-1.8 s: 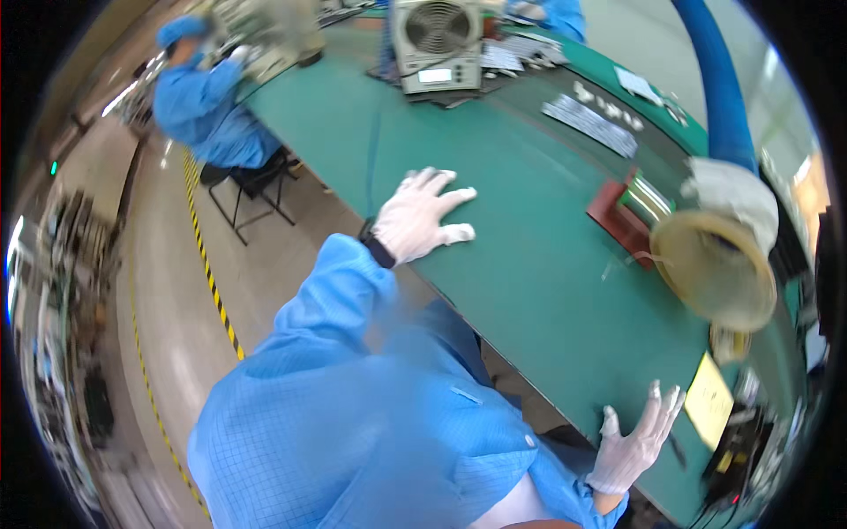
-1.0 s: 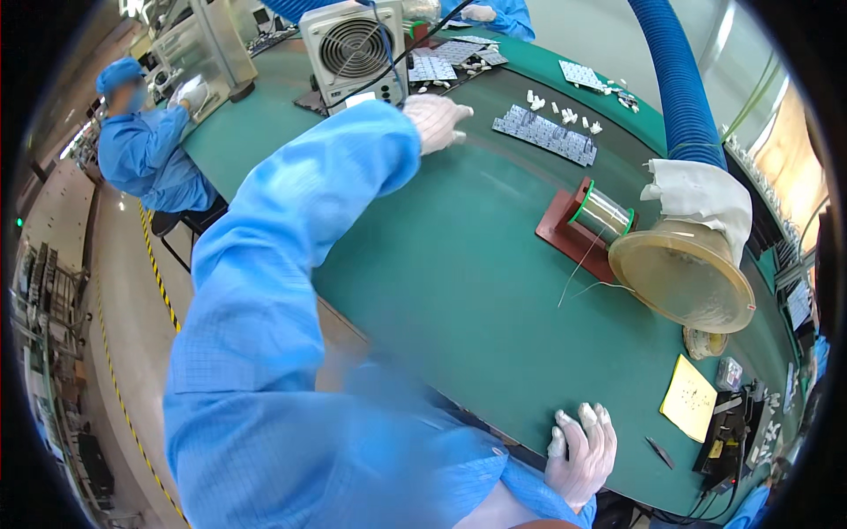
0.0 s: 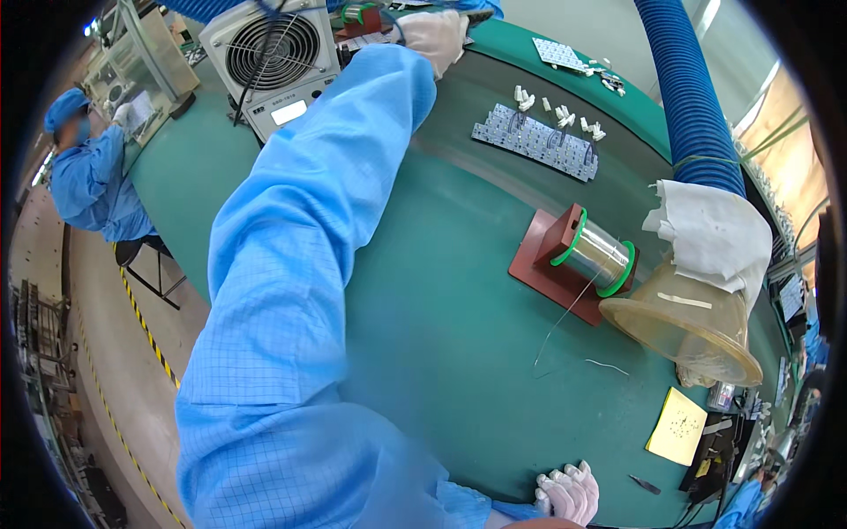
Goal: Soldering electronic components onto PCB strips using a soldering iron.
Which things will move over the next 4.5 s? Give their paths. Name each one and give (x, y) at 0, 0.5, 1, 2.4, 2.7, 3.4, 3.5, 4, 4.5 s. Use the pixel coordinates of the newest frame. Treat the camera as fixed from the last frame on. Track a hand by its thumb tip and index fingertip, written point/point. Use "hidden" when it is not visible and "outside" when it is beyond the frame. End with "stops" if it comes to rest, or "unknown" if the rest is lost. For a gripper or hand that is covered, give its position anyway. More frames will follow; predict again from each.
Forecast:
white PCB panel with connectors: (377, 40) (327, 152) (341, 222) (326, 229) stops
white PCB panel with connectors: hidden hidden hidden hidden hidden (238, 64) (227, 69) (171, 201) (378, 298)
left hand: (456, 46)/(447, 34) (289, 74)/(284, 60) (356, 289)/(372, 225) (231, 146)/(233, 144) (257, 100)/(251, 106) (237, 80)/(236, 77) (214, 89)/(214, 85) (129, 230)/(135, 214) (301, 317)/(297, 266)
right hand: (541, 490)/(546, 480) (541, 492)/(546, 484) (535, 489)/(545, 485) (504, 455)/(512, 447) (508, 464)/(516, 461) (509, 466)/(514, 468) (509, 466)/(514, 467) (493, 471)/(499, 465) (509, 510)/(533, 495)

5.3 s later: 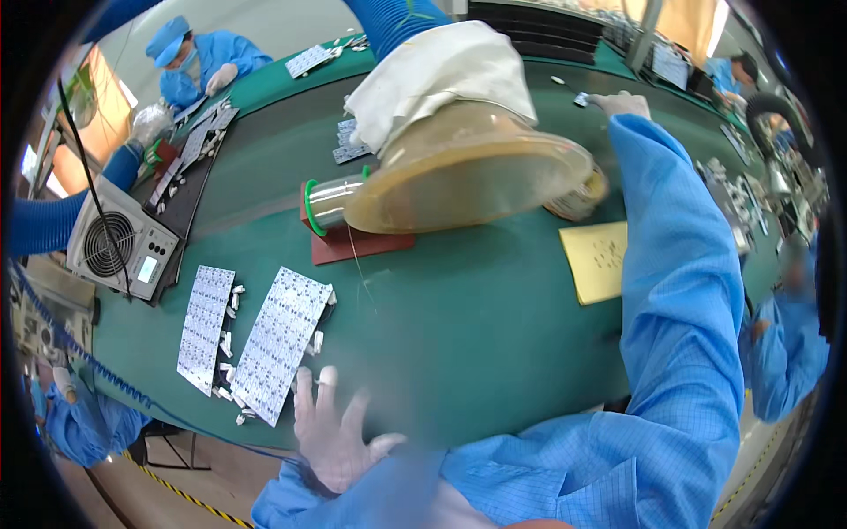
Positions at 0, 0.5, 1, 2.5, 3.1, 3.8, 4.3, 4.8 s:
small PCB strip with wire and plug: (582, 99) (582, 99) (582, 99) (582, 99) (582, 99) (582, 99) (459, 325) (448, 331)
black tweezers: (610, 340) (610, 340) (610, 340) (610, 340) (610, 340) (616, 336) (607, 315) (609, 315)
left hand: (403, 437)/(363, 392) (412, 425)/(371, 389) (394, 423)/(372, 392) (375, 414)/(356, 400) (404, 429)/(374, 401) (422, 430)/(385, 385) (445, 398)/(427, 367) (424, 418)/(397, 376)
right hand: (608, 121)/(594, 100) (596, 95)/(597, 101) (670, 186)/(656, 156) (559, 350)/(601, 298) (587, 334)/(602, 304) (643, 319)/(638, 294) (625, 327)/(630, 312) (630, 322)/(634, 309)

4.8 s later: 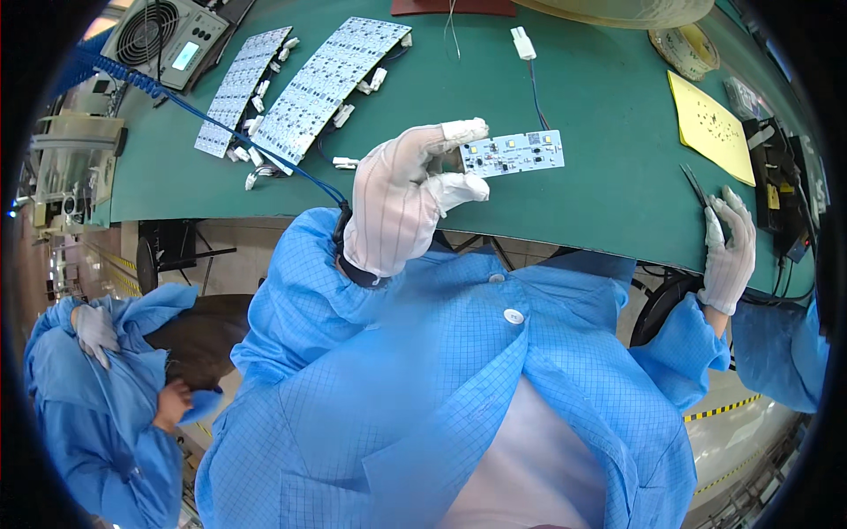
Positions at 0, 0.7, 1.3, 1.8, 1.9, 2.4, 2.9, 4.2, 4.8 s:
small PCB strip with wire and plug: (512, 153) (512, 151) (502, 145) (529, 141) (538, 136) (530, 119) (540, 114) (530, 93) (548, 139)
black tweezers: (696, 188) (702, 190) (720, 192) (701, 195) (703, 189) (716, 200) stops
soldering iron: hidden hidden hidden (798, 202) (798, 202) (798, 202) (790, 183) (708, 189) (772, 123)
left hand: (486, 189)/(465, 126) (489, 192)/(467, 127) (485, 191)/(461, 132) (508, 174)/(490, 125) (517, 170)/(499, 119) (497, 135)/(495, 95) (501, 141)/(502, 92) (502, 116)/(479, 79) (524, 171)/(512, 118)
right hand: (710, 212)/(717, 201) (716, 214)/(721, 206) (723, 217)/(730, 209) (716, 218)/(717, 205) (718, 216)/(718, 204) (740, 224)/(752, 212) (808, 206)/(801, 189) (726, 236)/(722, 203) (764, 125)/(763, 107)

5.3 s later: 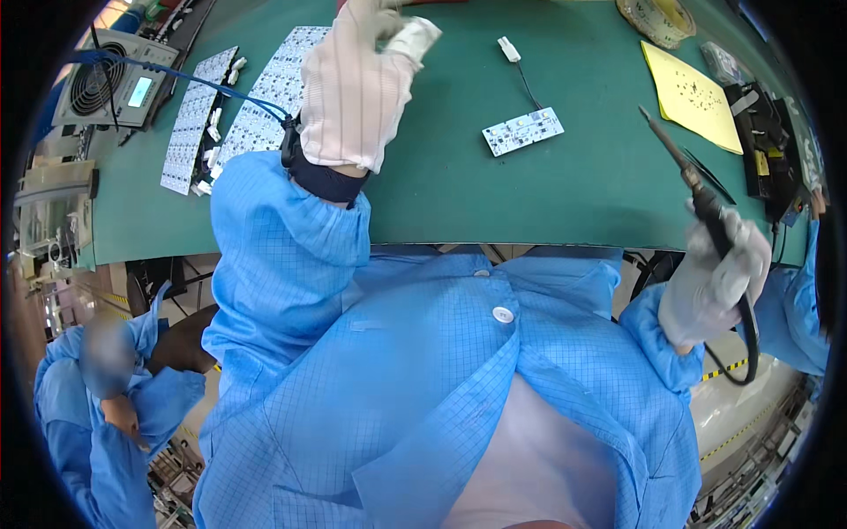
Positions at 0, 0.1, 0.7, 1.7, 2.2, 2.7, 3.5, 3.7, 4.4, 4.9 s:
soldering iron: (705, 205) (692, 224) (617, 210) (596, 188) (584, 190) (572, 191) (749, 87) (749, 105) (576, 201) (585, 205)
solder wire: (425, 16) (428, 14) (485, 123) (492, 132) (499, 133) (498, 134) (488, 125) (489, 133) (495, 140) (497, 143)
left hand: (426, 36)/(400, 0) (426, 54)/(411, 35) (466, 128)/(451, 113) (458, 129)/(442, 124) (458, 137)/(451, 117) (465, 133)/(458, 122) (460, 129)/(450, 113) (461, 131)/(450, 117) (460, 141)/(454, 135) (462, 142)/(455, 134)
right hand: (743, 249)/(731, 209) (740, 300)/(719, 228) (681, 270)/(647, 210) (669, 221)/(630, 179) (626, 215)/(619, 191) (599, 226)/(603, 194) (759, 106)/(743, 88) (770, 158)/(754, 135) (619, 252)/(617, 209) (617, 260)/(616, 216)

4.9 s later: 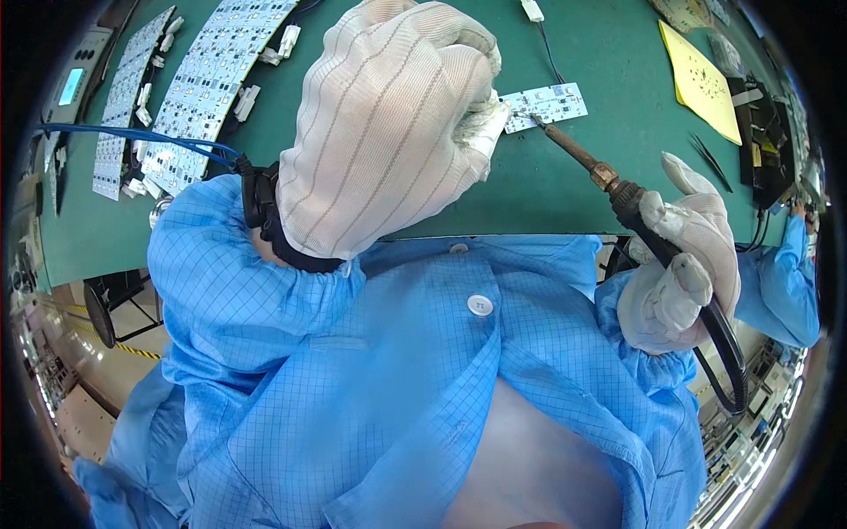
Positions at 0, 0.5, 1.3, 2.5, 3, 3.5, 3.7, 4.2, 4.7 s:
soldering iron: (627, 201) (626, 197) (745, 172) (630, 201) (624, 195) (687, 188) (763, 103) (770, 127) (682, 156)
solder wire: (519, 112) (515, 114) (508, 98) (518, 115) (515, 115) (509, 106) (519, 75) (515, 68) (543, 58)
left hand: (469, 108)/(471, 99) (472, 103)/(469, 99) (469, 99)/(460, 89) (468, 116)/(469, 115) (466, 119)/(463, 120) (465, 107)/(463, 97) (486, 95)/(482, 67) (455, 76)/(472, 46) (462, 75)/(488, 39)
right hand: (652, 264)/(650, 212) (692, 284)/(667, 206) (788, 229)/(757, 160) (689, 260)/(658, 226) (688, 268)/(659, 219) (735, 231)/(718, 180) (782, 144)/(778, 114) (772, 139)/(770, 122) (744, 194)/(719, 154)

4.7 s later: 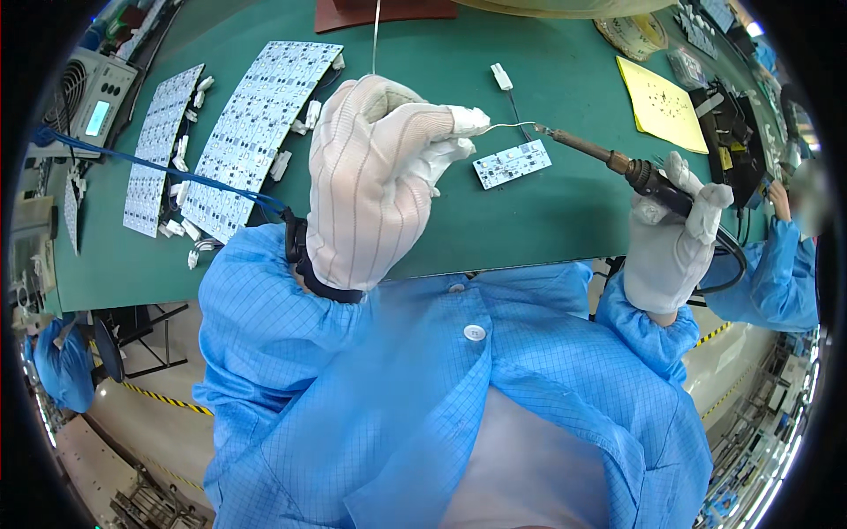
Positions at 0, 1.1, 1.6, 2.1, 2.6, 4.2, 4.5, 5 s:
soldering iron: (644, 179) (680, 161) (726, 171) (709, 163) (705, 162) (598, 227) (593, 223) (592, 223)
solder wire: (508, 126) (485, 127) (439, 133) (433, 130) (437, 133) (441, 176) stops
left hand: (450, 145)/(466, 117) (441, 155)/(442, 110) (404, 138)/(390, 127) (408, 129)/(391, 119) (409, 132)/(393, 121) (462, 189)/(453, 168) stops
right hand: (704, 198)/(678, 169) (686, 168)/(716, 154) (754, 183)/(738, 171) (742, 164)/(721, 156) (737, 162)/(719, 155) (671, 281)/(618, 233) (661, 281)/(609, 230) (666, 283)/(610, 223)

